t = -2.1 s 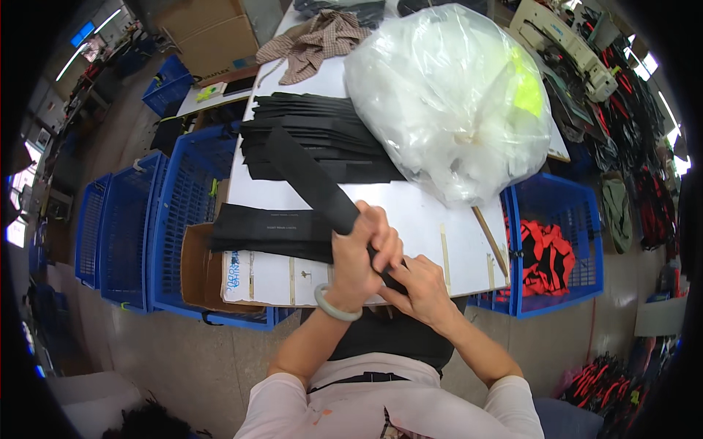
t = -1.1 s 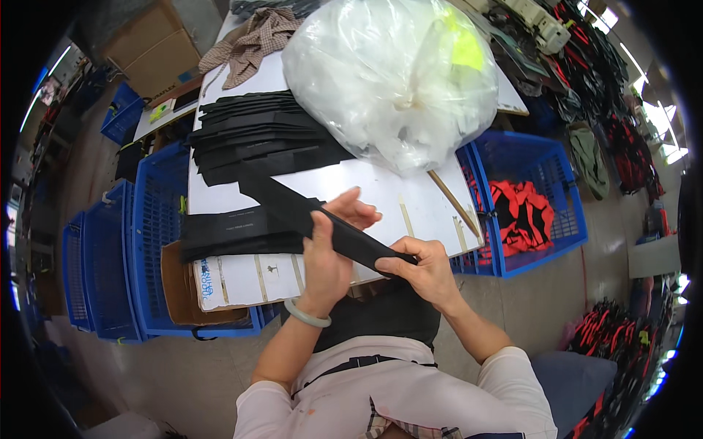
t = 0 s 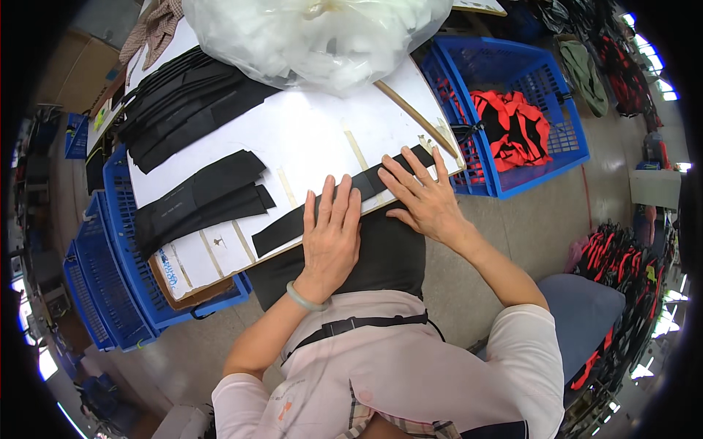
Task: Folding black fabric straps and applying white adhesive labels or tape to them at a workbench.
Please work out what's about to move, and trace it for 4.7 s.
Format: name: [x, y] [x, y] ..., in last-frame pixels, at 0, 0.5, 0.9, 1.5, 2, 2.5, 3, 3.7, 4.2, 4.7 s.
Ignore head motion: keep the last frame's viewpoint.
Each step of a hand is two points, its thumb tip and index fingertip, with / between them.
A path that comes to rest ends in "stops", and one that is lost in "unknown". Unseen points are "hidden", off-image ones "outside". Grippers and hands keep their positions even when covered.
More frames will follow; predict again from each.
black fabric strap: [345, 194] [343, 195] [343, 194] [341, 197] [338, 197] [339, 200] [338, 199] [316, 238] [188, 198] hidden
left hand: [352, 226]/[357, 192] [351, 218]/[365, 186] [351, 218]/[362, 188] [363, 214]/[365, 187] [371, 215]/[369, 186] [379, 212]/[381, 181] [384, 214]/[388, 180] [370, 236]/[376, 212] [232, 190]/[200, 164] [197, 242]/[192, 235]

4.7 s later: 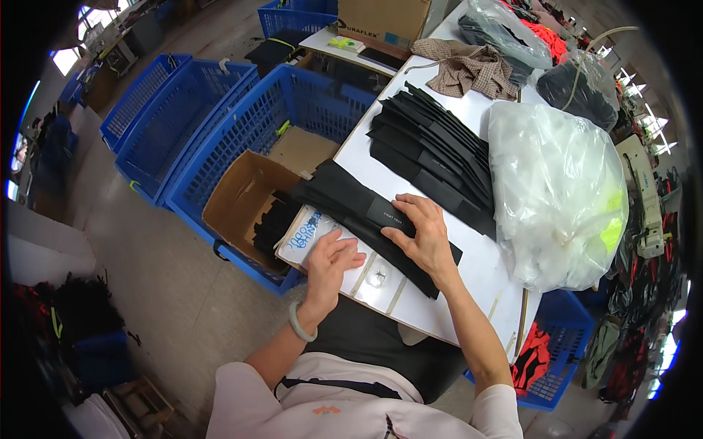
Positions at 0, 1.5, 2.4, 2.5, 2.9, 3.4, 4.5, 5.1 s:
small stack of black straps: [376, 222] [240, 196] [283, 233] [277, 231] [277, 231] hidden hidden hidden
large fanned stack of black straps: [434, 156] [434, 156] [434, 156] [434, 156] [434, 156] [426, 150] [416, 182] [419, 174]
left hand: [353, 248]/[342, 232] [251, 194]/[252, 182] [284, 246]/[275, 255] [275, 255]/[265, 258] [227, 214]/[223, 211] [420, 249]/[435, 208] [396, 241]/[405, 191] [395, 217]/[401, 178]
right hand: [388, 233]/[398, 204] [262, 188]/[265, 174] [347, 266]/[363, 232] [340, 262]/[354, 230] [331, 240]/[337, 207] [456, 139]/[472, 128] [403, 397]/[398, 389] [448, 436]/[438, 429]

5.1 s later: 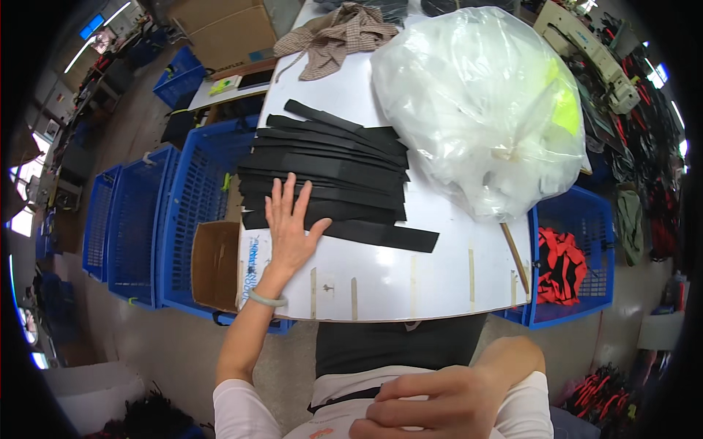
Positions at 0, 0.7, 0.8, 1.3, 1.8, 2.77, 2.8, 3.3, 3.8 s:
black fabric strap: [349, 230] [352, 242] [367, 245] [401, 249] [402, 246] [409, 228] [410, 228] [366, 261] [369, 253]
left hand: [329, 222]/[311, 185] [327, 212]/[316, 181] [323, 209]/[309, 179] [409, 244]/[422, 230] [411, 223]/[421, 225] [406, 205]/[418, 208] [412, 208]/[424, 210] [359, 214]/[367, 241] [376, 231]/[380, 252]
right hand: outside [400, 273]/[407, 258] [416, 281]/[427, 275] [431, 291]/[437, 287] [428, 282]/[428, 286] [427, 270]/[443, 256] [426, 272]/[442, 257] [488, 186]/[487, 189] [469, 157]/[474, 160]

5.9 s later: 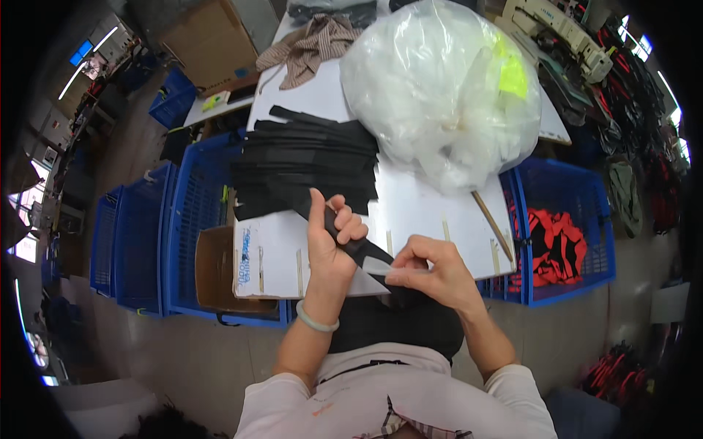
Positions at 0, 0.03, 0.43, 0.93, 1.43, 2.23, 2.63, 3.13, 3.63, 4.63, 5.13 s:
black fabric strap: [338, 228] [337, 229] [337, 237] [334, 236] [335, 236] [329, 235] [322, 229] [331, 248] [341, 230] [419, 262] [420, 268]
translucent white plastic strip: [383, 269] [381, 267] [384, 266] [381, 258] [369, 257] hidden hidden hidden hidden hidden hidden
left hand: [312, 189]/[337, 202] [309, 191]/[337, 203] [310, 207]/[334, 222] [303, 205]/[329, 221] [302, 205]/[329, 222] [303, 204]/[327, 217] [310, 204]/[330, 227] [381, 258]/[382, 257] [341, 222]/[374, 207] [419, 299]/[433, 263] unknown
right hand: [390, 280]/[401, 271] [388, 279]/[399, 270] [383, 275]/[397, 267] [383, 271]/[396, 259] [378, 272]/[383, 263] [361, 288]/[360, 261] [361, 290]/[359, 263] [380, 285]/[384, 275] [388, 270]/[388, 263] [444, 295]/[450, 268] [446, 293]/[453, 270]

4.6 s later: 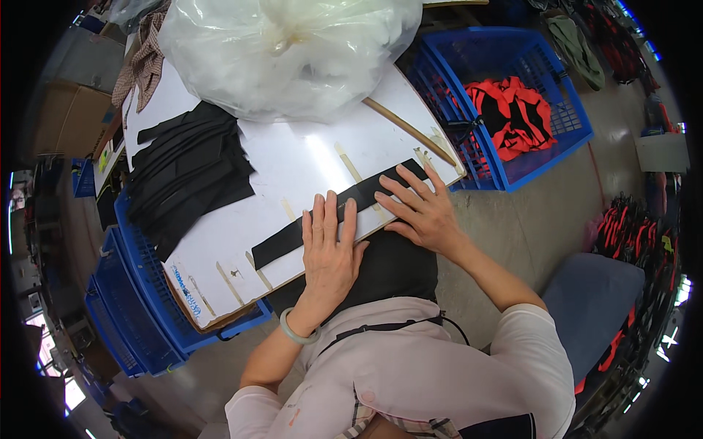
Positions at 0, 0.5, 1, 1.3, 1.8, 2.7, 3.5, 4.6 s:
black fabric strap: [341, 206] [346, 212] [343, 216] [343, 217] [343, 217] [343, 213] [338, 218] [335, 221]
right hand: [390, 229]/[380, 198] [390, 226]/[385, 198] [393, 223]/[388, 196] [395, 222]/[389, 196] [396, 222]/[390, 195] [409, 216]/[405, 183] [306, 247]/[294, 235] [274, 253]/[271, 243]

